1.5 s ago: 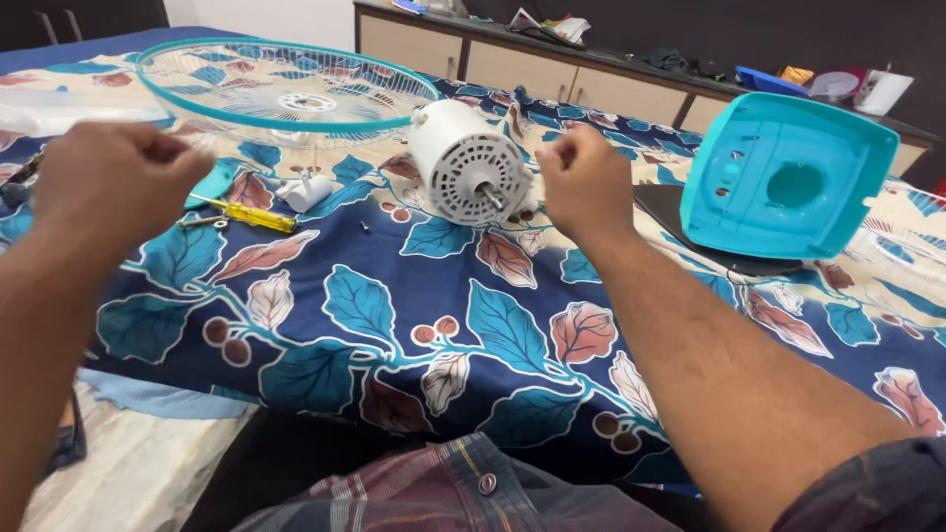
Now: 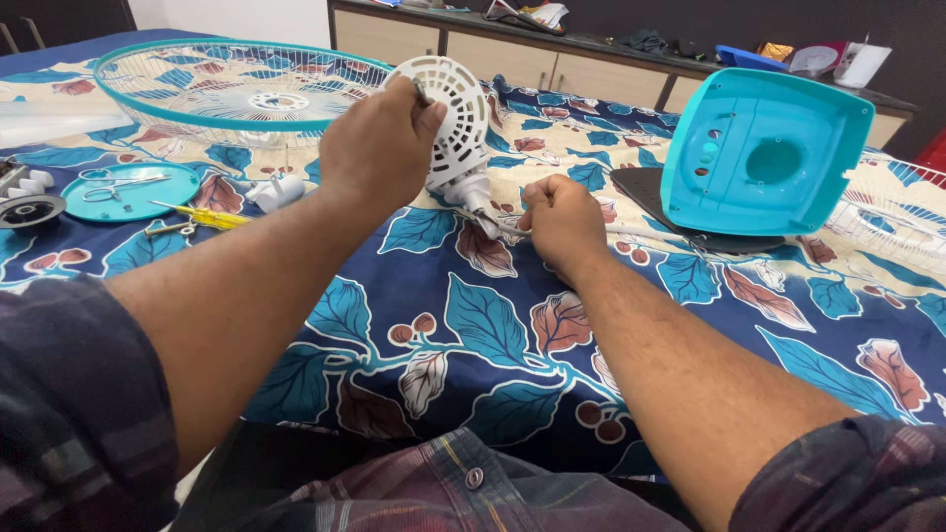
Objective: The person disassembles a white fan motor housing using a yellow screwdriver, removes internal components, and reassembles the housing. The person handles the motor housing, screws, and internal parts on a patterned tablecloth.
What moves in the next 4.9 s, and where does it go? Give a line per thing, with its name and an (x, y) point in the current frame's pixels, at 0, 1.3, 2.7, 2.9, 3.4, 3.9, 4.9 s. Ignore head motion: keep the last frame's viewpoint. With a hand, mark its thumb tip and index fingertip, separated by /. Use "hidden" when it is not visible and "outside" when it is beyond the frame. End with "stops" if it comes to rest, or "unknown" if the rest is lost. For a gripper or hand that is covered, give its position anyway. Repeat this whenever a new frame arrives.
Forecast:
white fan motor housing: (440, 126) (503, 127) (513, 152) (514, 153) (517, 148) (518, 143) (511, 142)
left hand: (441, 107)/(414, 118) (510, 74)/(485, 25) (530, 152)/(527, 77) (526, 147)/(526, 77) (526, 148)/(521, 89) (524, 146)/(524, 84) (522, 141)/(523, 83)
right hand: (529, 191)/(527, 204) (569, 134)/(562, 162) (571, 86)/(543, 92) (572, 83)/(541, 90) (576, 82)/(548, 83) (607, 109)/(596, 95) (542, 123)/(541, 109)

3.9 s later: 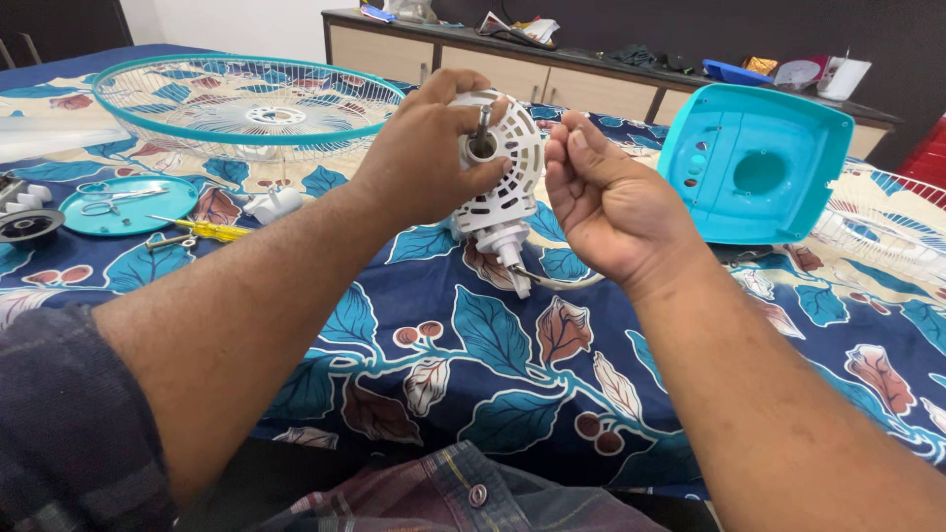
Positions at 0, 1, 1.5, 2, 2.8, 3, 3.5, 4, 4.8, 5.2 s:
white fan motor housing: (497, 166) (490, 164) (493, 168) (495, 164) (494, 165) (493, 165) (494, 159) (492, 158) (495, 154) (476, 151)
left hand: (502, 169)/(500, 110) (500, 165)/(499, 109) (505, 169)/(476, 91) (501, 174)/(477, 92) (499, 177)/(476, 92) (498, 175)/(478, 90) (502, 179)/(473, 76) (503, 179)/(473, 74) (505, 178)/(473, 73) (431, 138)/(421, 33)
right hand: (580, 133)/(569, 119) (518, 147)/(517, 134) (511, 147)/(518, 140) (521, 151)/(522, 139) (516, 148)/(514, 135) (517, 151)/(515, 136) (517, 156)/(519, 147) (525, 143)/(544, 116) (557, 123)/(544, 127) (454, 227)/(540, 96)

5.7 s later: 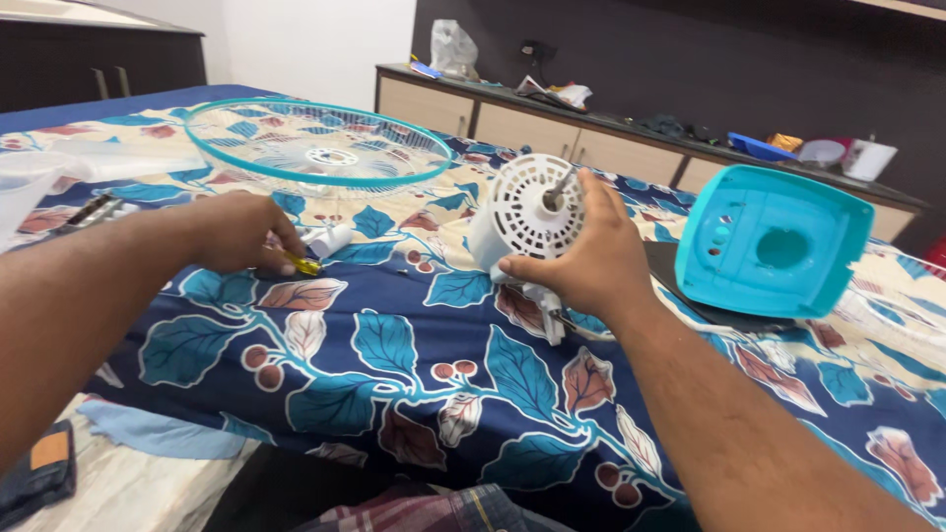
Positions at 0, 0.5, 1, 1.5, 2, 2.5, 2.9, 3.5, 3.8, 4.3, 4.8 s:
white fan motor housing: (529, 211) (530, 213) (547, 235) (564, 221) (555, 213) stops
yellow screwdriver: (300, 263) (522, 111) (586, 168) (651, 273) (688, 250) (686, 184) (672, 180) (649, 145) (653, 145) (648, 149) (647, 153)
left hand: (282, 272)/(295, 256) (519, 88)/(527, 108) (576, 163)/(575, 164) (541, 214)/(566, 167) (555, 287)/(551, 160) (551, 300)/(534, 154) (549, 300)/(539, 154) (544, 304)/(543, 153) (543, 302)/(544, 152) (532, 292)/(542, 146) (530, 292)/(546, 143)
right hand: (507, 268)/(592, 176) (499, 272)/(590, 172) (604, 186)/(587, 166) (656, 226)/(643, 233) (643, 243)/(625, 249) (687, 195)/(656, 233) (667, 161)/(656, 168) (625, 140)/(681, 95) (624, 144)/(683, 101) (634, 123)/(658, 94) (638, 127)/(658, 109)

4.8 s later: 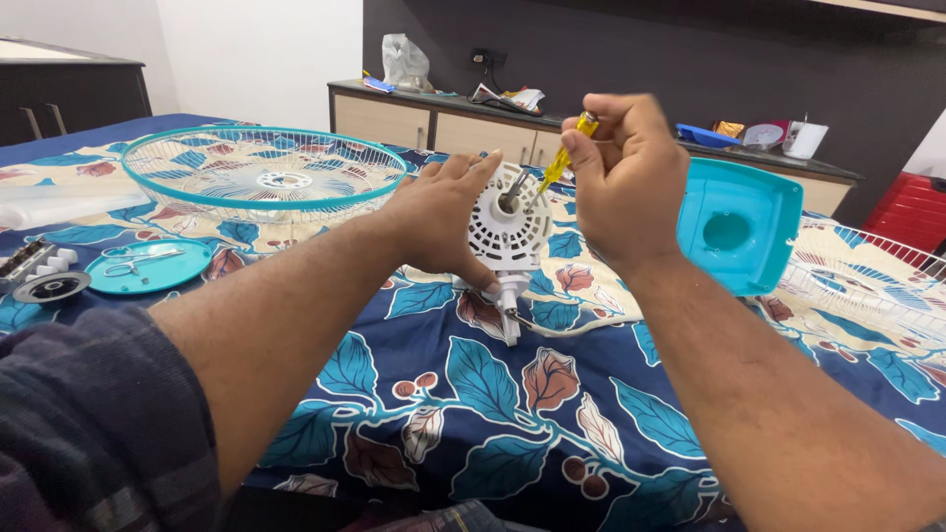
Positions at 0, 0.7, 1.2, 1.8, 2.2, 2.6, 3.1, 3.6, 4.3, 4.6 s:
yellow screwdriver: (563, 157) (565, 159) (563, 154) (569, 159) (577, 152) (565, 182) (565, 172) (541, 156) (558, 154) (578, 164)
right hand: (571, 130)/(589, 112) (570, 123)/(590, 115) (571, 119)/(585, 107) (582, 131)/(586, 93) (565, 130)/(603, 115) (581, 165)/(586, 157) (559, 142)/(581, 116) (524, 158)/(532, 149) (562, 130)/(571, 102) (589, 138)/(603, 115)

